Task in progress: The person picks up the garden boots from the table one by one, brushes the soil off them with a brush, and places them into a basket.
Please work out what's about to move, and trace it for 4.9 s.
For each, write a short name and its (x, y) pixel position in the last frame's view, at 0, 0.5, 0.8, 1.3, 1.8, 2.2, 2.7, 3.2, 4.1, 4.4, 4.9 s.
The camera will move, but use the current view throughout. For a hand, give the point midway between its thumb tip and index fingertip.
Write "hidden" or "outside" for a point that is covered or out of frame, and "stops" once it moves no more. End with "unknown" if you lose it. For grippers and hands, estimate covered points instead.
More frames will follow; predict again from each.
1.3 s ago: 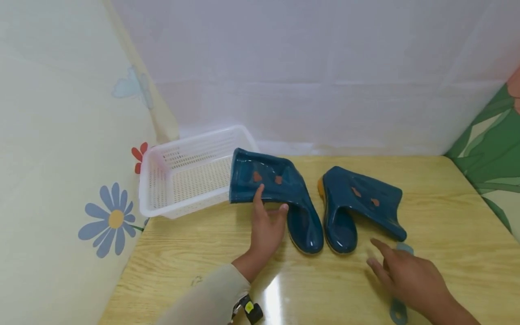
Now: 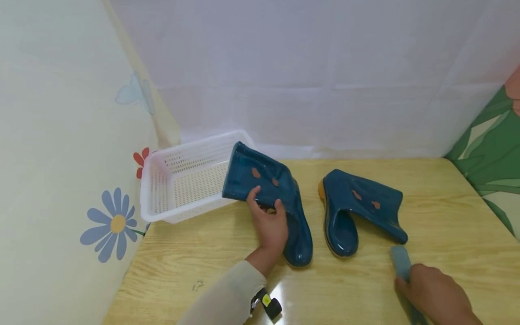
dark teal rubber boot: (275, 191) (267, 196) (277, 201) (287, 207) stops
gray-blue cleaning brush: (407, 280) (405, 274) (403, 270) (400, 259) (370, 238) (328, 233) (318, 235) (317, 235) (315, 231) (317, 236) (318, 237)
left hand: (261, 193) (254, 201) (261, 210) stops
right hand: (397, 290) (395, 286) (392, 282) (393, 268) (362, 243) (322, 235) (309, 237) (308, 237) (307, 235) (309, 239) (310, 239)

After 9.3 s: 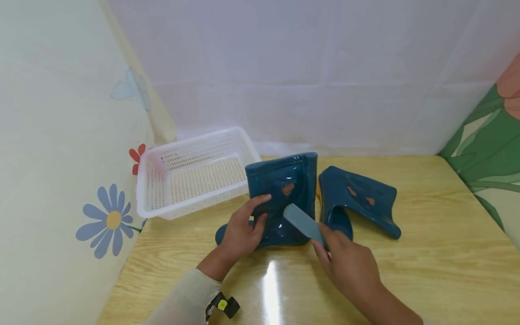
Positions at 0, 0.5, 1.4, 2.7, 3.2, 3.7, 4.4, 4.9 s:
gray-blue cleaning brush: (312, 230) (311, 236) (313, 231) (312, 236) (313, 222) (309, 208) (315, 206) (315, 211)
right hand: (307, 234) (306, 239) (308, 235) (306, 240) (309, 226) (305, 214) (309, 211) (311, 217)

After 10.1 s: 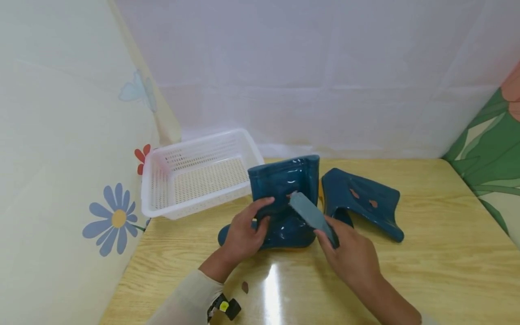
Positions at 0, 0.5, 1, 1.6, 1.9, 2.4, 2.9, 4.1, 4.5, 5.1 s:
dark teal rubber boot: (283, 206) (283, 206) (282, 206) (283, 207) (281, 206) (283, 208) (283, 210) (279, 222) (276, 216) (272, 219)
gray-blue cleaning brush: (316, 218) (317, 213) (319, 226) (324, 223) (325, 224) (327, 225) (327, 227) (336, 227) stops
left hand: (262, 209) (262, 209) (262, 209) (262, 208) (261, 206) (258, 197) (254, 207) (250, 215) (290, 231) (289, 241)
right hand: (312, 225) (312, 220) (315, 231) (320, 230) (320, 232) (323, 232) (323, 232) (331, 234) stops

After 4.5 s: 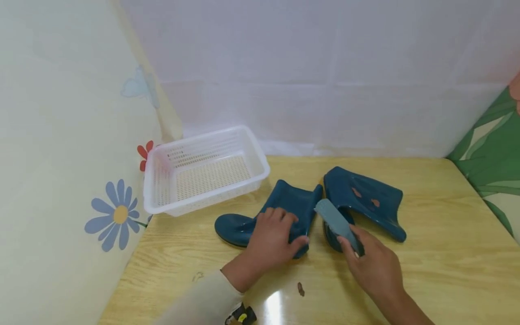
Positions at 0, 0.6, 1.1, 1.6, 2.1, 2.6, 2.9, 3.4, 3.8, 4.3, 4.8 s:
dark teal rubber boot: (279, 215) (275, 217) (268, 220) (268, 220) (268, 217) (277, 201) (291, 202) (284, 200) (274, 200) (271, 192) (267, 199)
gray-blue cleaning brush: (341, 227) (340, 228) (341, 229) (341, 230) (348, 228) (353, 226) (355, 226) (356, 225) (352, 226) (353, 227) (348, 228)
left hand: (292, 230) (291, 240) (272, 249) (289, 246) (280, 239) (281, 222) (276, 218) (256, 213) (257, 214) (253, 208) (246, 208)
right hand: (336, 232) (336, 233) (337, 234) (337, 235) (343, 233) (347, 230) (349, 228) (350, 228) (346, 228) (348, 230) (343, 231)

